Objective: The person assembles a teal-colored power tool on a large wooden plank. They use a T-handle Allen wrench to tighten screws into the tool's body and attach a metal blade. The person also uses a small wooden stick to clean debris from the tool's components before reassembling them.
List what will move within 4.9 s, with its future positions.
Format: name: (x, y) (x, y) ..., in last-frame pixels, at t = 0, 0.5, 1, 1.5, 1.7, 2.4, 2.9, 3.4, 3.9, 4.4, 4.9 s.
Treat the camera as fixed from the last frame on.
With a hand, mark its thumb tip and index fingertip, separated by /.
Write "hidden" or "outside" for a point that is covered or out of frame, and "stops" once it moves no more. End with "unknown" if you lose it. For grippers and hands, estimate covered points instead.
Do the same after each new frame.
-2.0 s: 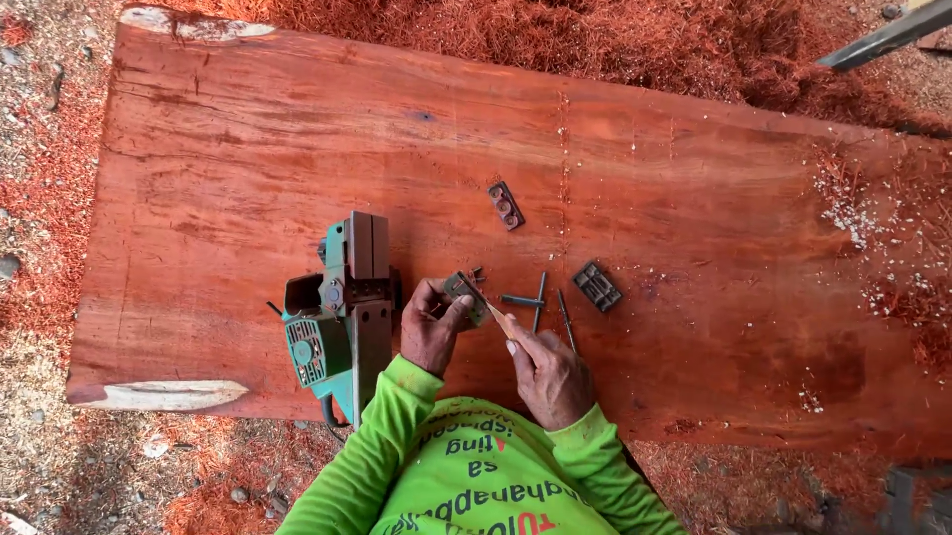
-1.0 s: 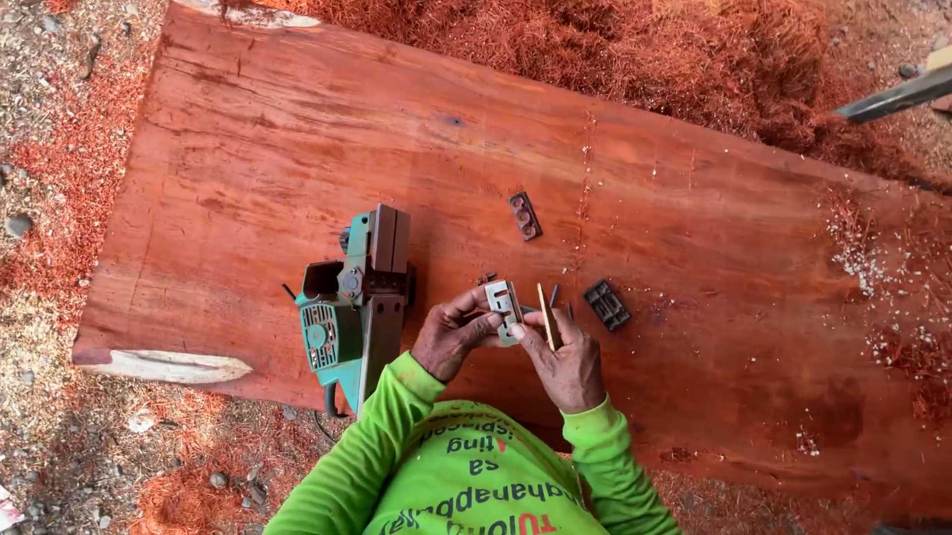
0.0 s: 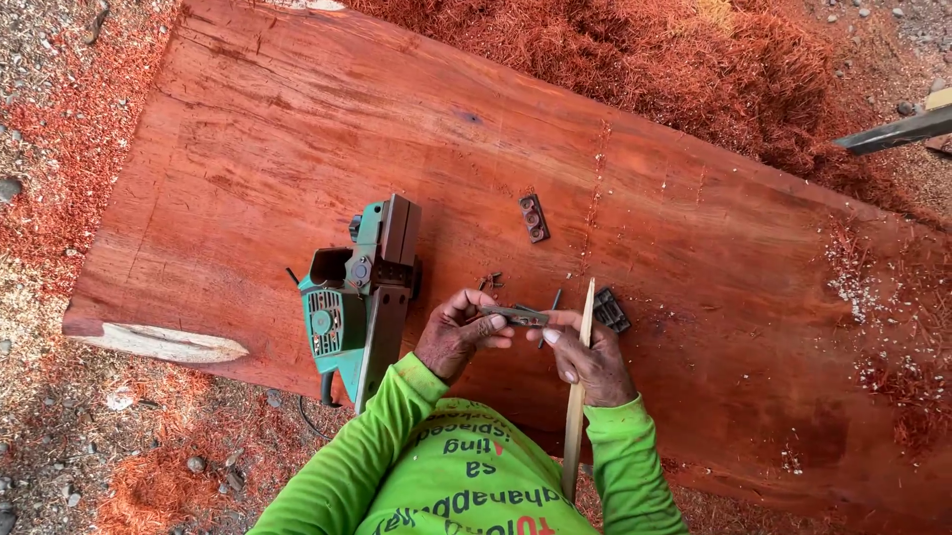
teal electric planer: (363, 299) (363, 299) (363, 299) (363, 299) (363, 299) (377, 288) (371, 296) (380, 299) (368, 320) (362, 341) (335, 310)
pointed wooden stick: (577, 394) (578, 392) (574, 392) (568, 384) (553, 358) (552, 379) (543, 385) stops
metal planer blade: (515, 317) (521, 320) (511, 335) (501, 310) (487, 262) (489, 228) stops
left hand: (501, 319)/(495, 308) (494, 317)/(498, 315) (492, 333)/(496, 336) (458, 330)/(470, 323) (445, 370)/(455, 359) (368, 283)/(337, 239) (369, 292)/(329, 226) (367, 286)/(336, 226) (310, 309)/(306, 246) (125, 310)/(221, 236) (223, 307)/(234, 247)
right hand: (550, 332)/(543, 316) (548, 328)/(548, 315) (542, 329)/(542, 320) (526, 305)/(526, 300) (508, 258)/(508, 253) (445, 314)/(468, 319) (564, 319)/(576, 302) (557, 300)/(578, 291) (426, 304)/(429, 268) (442, 343)/(444, 327) (330, 276)/(339, 238)

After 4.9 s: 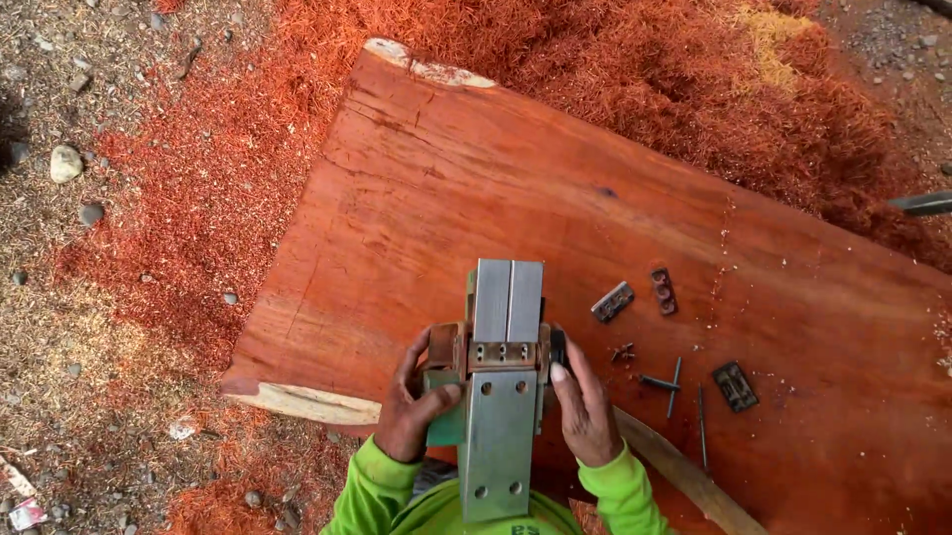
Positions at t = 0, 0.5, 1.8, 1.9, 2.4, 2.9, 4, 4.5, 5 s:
teal electric planer: (498, 383) (495, 366) (524, 349) (526, 347) (528, 348) (530, 353) (538, 346) stops
pointed wooden stick: (677, 468) (677, 468) (677, 468) (677, 468) (677, 468) (684, 457) (721, 481) (742, 496) (764, 499)
left hand: (449, 401)/(436, 333) (468, 371)/(436, 316) (544, 363)/(487, 301) (542, 363)/(487, 299) (542, 363)/(488, 300) (540, 366)/(485, 302) (559, 376)/(500, 304) stops
right hand: (557, 373)/(552, 332) (550, 346)/(554, 320) (716, 422)/(725, 414) (719, 428)/(728, 419) (678, 392)/(689, 382) (640, 435)/(646, 414) (633, 402)/(623, 373) (650, 416)/(643, 377) (639, 388)/(625, 353)

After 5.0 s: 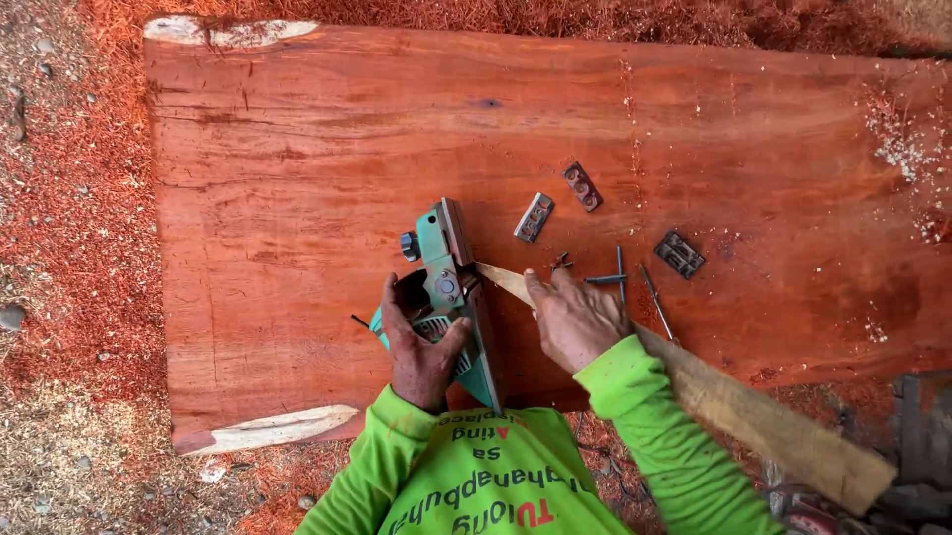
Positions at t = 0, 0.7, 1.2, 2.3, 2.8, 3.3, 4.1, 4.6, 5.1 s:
teal electric planer: (448, 305) (448, 312) (429, 323) (403, 354) (392, 334) (385, 365) (407, 344) (397, 344) (416, 335)
pointed wooden stick: (684, 379) (664, 372) (626, 392) (549, 337) stops
left hand: (465, 328)/(388, 280) (456, 329)/(383, 283) (414, 347)/(358, 291) (354, 387)/(334, 323) (353, 379)/(327, 324) (344, 391)/(308, 341) outside/(365, 520) unknown
right hand: (548, 313)/(529, 283) (552, 322)/(534, 292) (559, 358)/(556, 322) unknown

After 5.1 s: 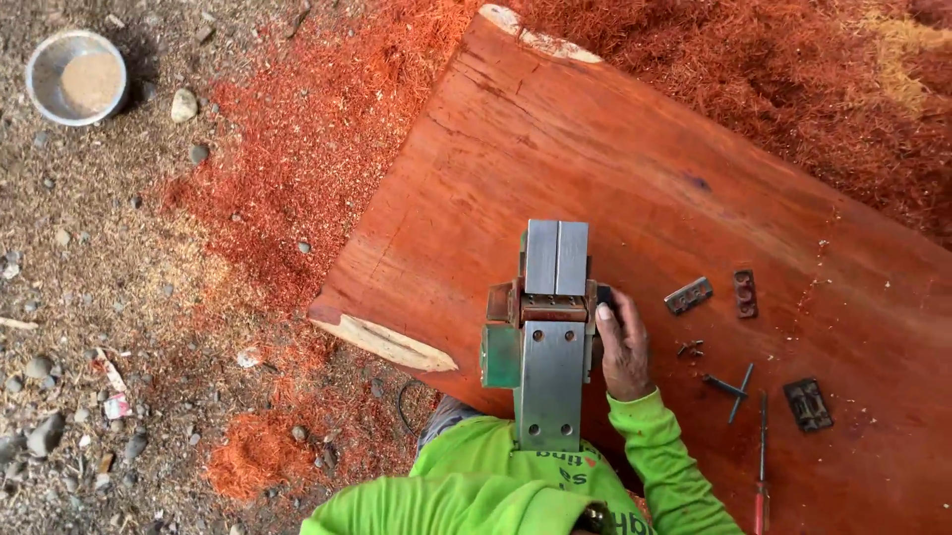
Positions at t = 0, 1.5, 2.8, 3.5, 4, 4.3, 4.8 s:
teal electric planer: (547, 331) (516, 307) (537, 306) (546, 310) (523, 312) (524, 314) (527, 325)
T-handle wrench: (733, 391) (733, 391) (606, 304) (596, 294) hidden hidden hidden
right hand: (600, 312)/(600, 288) (564, 294)/(558, 289) (603, 299)/(596, 303) (585, 286)/(578, 305) (574, 302)/(591, 302) (568, 294)/(601, 285) (583, 303)/(602, 286)

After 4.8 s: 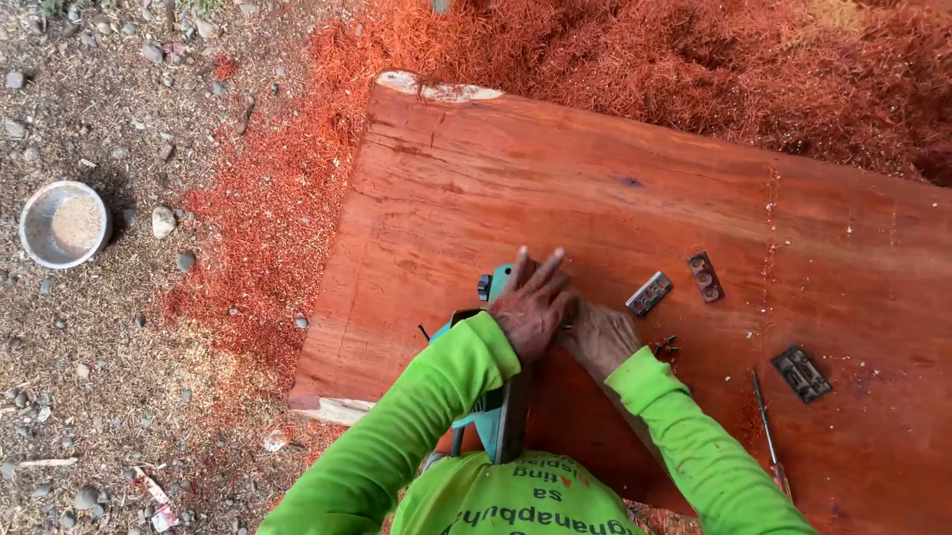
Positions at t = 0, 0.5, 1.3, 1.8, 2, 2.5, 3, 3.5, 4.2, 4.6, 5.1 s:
left hand: (562, 299)/(569, 290) (560, 322)/(552, 323) (564, 317)/(555, 316) (567, 333)/(560, 318) (559, 339)/(552, 323) (558, 323)/(556, 318) (567, 319)/(574, 328) (567, 323)/(577, 325) (561, 316)/(555, 318) (564, 313)/(561, 319) (553, 319)/(548, 315)
right hand: (555, 330)/(572, 308) (585, 322)/(580, 307) (581, 333)/(562, 320) (581, 335)/(563, 325) (584, 333)/(567, 322) (586, 329)/(562, 315) (586, 331)/(561, 315) (589, 331)/(562, 316) (593, 331)/(567, 315) (590, 331)/(567, 314) (575, 329)/(557, 315)

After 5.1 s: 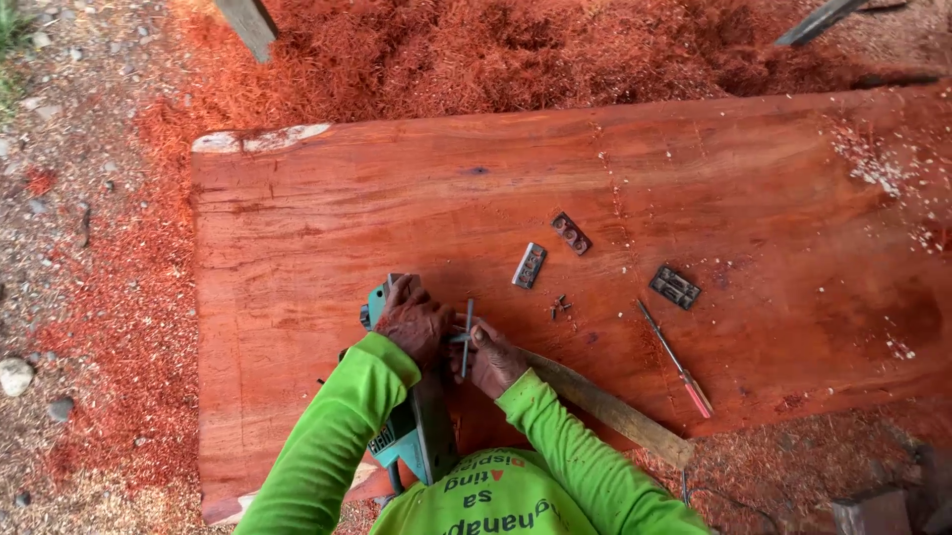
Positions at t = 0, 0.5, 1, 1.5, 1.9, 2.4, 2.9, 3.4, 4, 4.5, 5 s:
teal electric planer: (412, 391) (412, 387) (412, 385) (401, 364) (420, 376) (411, 373) (413, 373) (420, 384) (414, 378) (411, 381) (411, 386)
T-handle wrench: (464, 337) (467, 337) (474, 328) (575, 321) (526, 332) (455, 337) (444, 333) (453, 321) (451, 321) (450, 321) (457, 333)
left hand: (449, 326)/(446, 324) (442, 323)/(438, 326) (443, 320)/(436, 316) (518, 291)/(513, 295) (447, 292)/(439, 262) (408, 353)/(377, 307) (402, 343)/(364, 299) (452, 297)/(408, 245) (431, 299)/(421, 264) (425, 313)/(442, 289) (440, 342)/(446, 328)
right hand: (474, 327)/(459, 320) (483, 319)/(465, 317) (472, 326)/(466, 320) (576, 317)/(574, 312) (527, 330)/(526, 325) (455, 332)/(452, 332) (442, 330)/(445, 333) (436, 325)/(443, 325) (430, 324)/(439, 324) (458, 326)/(453, 306) (461, 328)/(450, 315)

